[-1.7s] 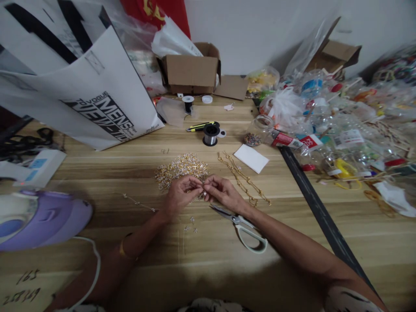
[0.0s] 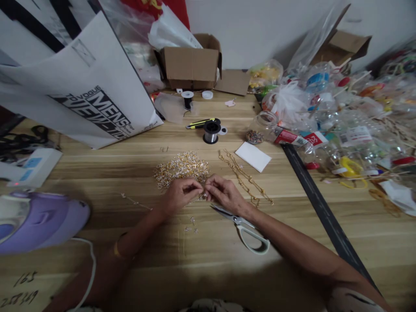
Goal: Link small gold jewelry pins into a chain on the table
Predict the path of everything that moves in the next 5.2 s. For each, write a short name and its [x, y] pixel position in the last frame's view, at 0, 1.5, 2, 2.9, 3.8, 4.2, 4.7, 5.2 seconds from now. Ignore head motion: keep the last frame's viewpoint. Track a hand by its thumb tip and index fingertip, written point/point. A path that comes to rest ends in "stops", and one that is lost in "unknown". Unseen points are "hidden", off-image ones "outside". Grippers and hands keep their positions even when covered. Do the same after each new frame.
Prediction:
right hand: [207, 187]/[206, 191] [205, 190]/[206, 193] [206, 191]/[206, 193] [207, 192]/[205, 195] [206, 197]/[203, 195] [206, 196]/[202, 195] [207, 187]/[203, 187] [204, 187]/[203, 189]

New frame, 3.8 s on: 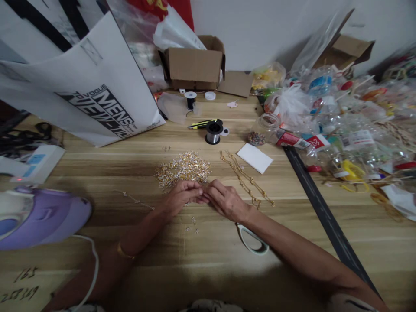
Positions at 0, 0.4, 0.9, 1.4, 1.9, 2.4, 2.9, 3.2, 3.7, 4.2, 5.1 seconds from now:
right hand: [208, 197]/[205, 195] [208, 197]/[204, 195] [209, 187]/[205, 187] [207, 187]/[204, 189] [206, 189]/[205, 190] [206, 191]/[204, 191] [206, 189]/[206, 192] [206, 189]/[205, 189] [208, 188]/[207, 190] [208, 185]/[207, 186] [208, 189]/[206, 191]

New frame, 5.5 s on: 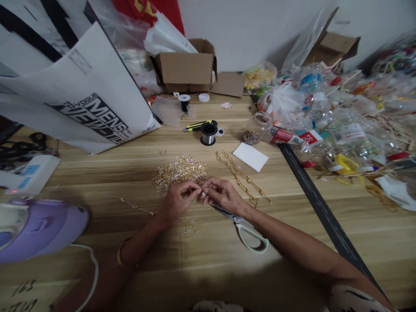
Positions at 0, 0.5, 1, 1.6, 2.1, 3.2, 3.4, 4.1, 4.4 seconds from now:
left hand: [201, 191]/[200, 194] [202, 191]/[201, 194] [200, 191]/[201, 196] [197, 187]/[194, 188] [196, 185]/[196, 185] [200, 191]/[200, 192] stops

